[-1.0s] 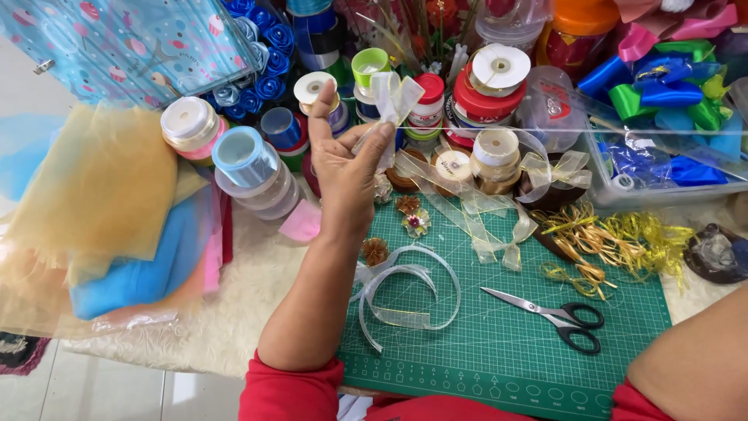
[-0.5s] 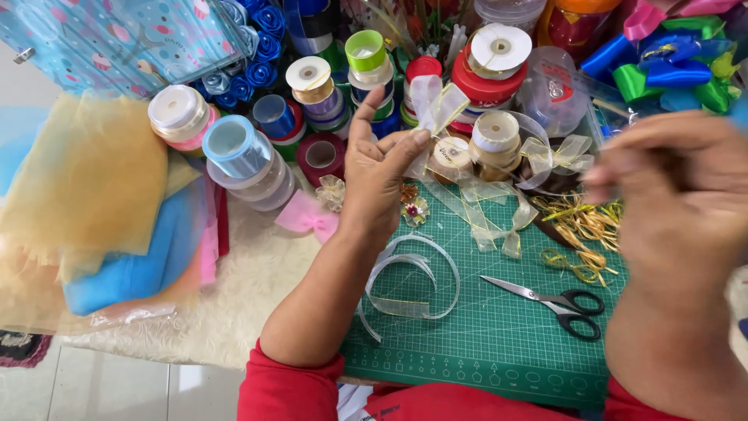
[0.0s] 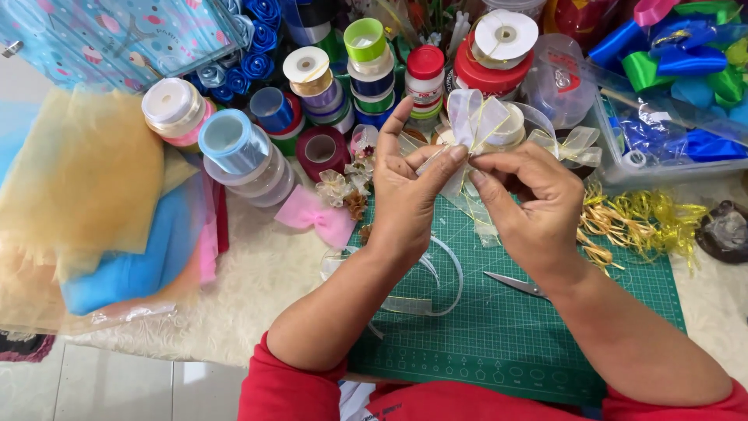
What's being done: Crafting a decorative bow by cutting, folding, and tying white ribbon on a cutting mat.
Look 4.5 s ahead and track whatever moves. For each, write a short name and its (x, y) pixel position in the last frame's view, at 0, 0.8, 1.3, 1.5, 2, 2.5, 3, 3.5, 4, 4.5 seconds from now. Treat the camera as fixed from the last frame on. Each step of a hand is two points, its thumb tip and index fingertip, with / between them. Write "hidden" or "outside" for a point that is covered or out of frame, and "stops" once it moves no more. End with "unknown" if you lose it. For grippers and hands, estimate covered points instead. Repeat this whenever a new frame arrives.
sheer white gold-edged ribbon bow: (470, 145) (470, 147) (470, 145) (470, 148) (479, 150) (478, 155) (482, 150) (424, 120) (414, 117) (433, 138)
needle with white thread: (475, 161) (475, 163) (475, 161) (475, 164) (480, 165) (485, 164) (570, 171) hidden hidden hidden
left hand: (462, 154)/(414, 102) (464, 156)/(417, 105) (463, 154)/(416, 104) (464, 155)/(417, 104) (471, 159)/(426, 107) (486, 170)/(413, 103) (479, 158)/(414, 96) (425, 126)/(343, 73) (415, 122)/(362, 82) (436, 139)/(375, 64)
right hand: (471, 172)/(473, 165) (477, 171)/(476, 164) (476, 173)/(475, 162) (479, 171)/(477, 163) (480, 171)/(485, 170) (489, 157)/(493, 150) (677, 172)/(665, 175) unknown

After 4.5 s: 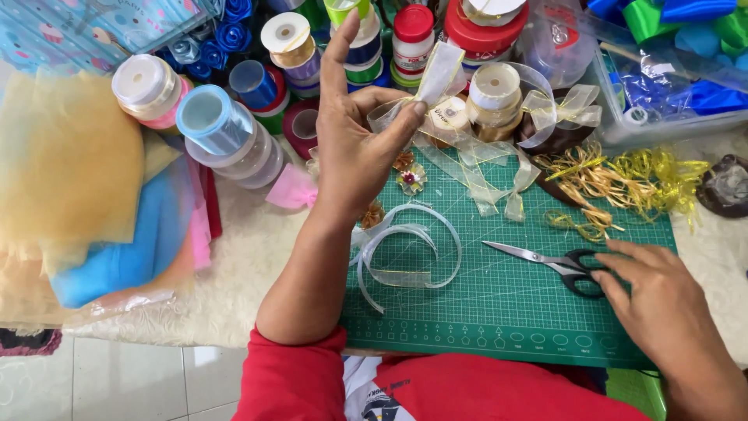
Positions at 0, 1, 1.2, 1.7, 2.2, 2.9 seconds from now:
sheer white gold-edged ribbon bow: (422, 101) (483, 163) (482, 162) (485, 166) stops
black-handled scissors: (550, 262) (576, 243) (578, 243) (575, 241) stops
left hand: (426, 101)/(353, 18) (483, 173)/(476, 71) (483, 173)/(477, 71) (484, 175)/(484, 76) (484, 177)/(489, 79) (481, 180)/(491, 86)
right hand: (596, 274)/(597, 252) (581, 272)/(598, 269) (587, 268)/(597, 269) (585, 269)/(599, 259) (579, 265)/(602, 266) (582, 264)/(600, 270)

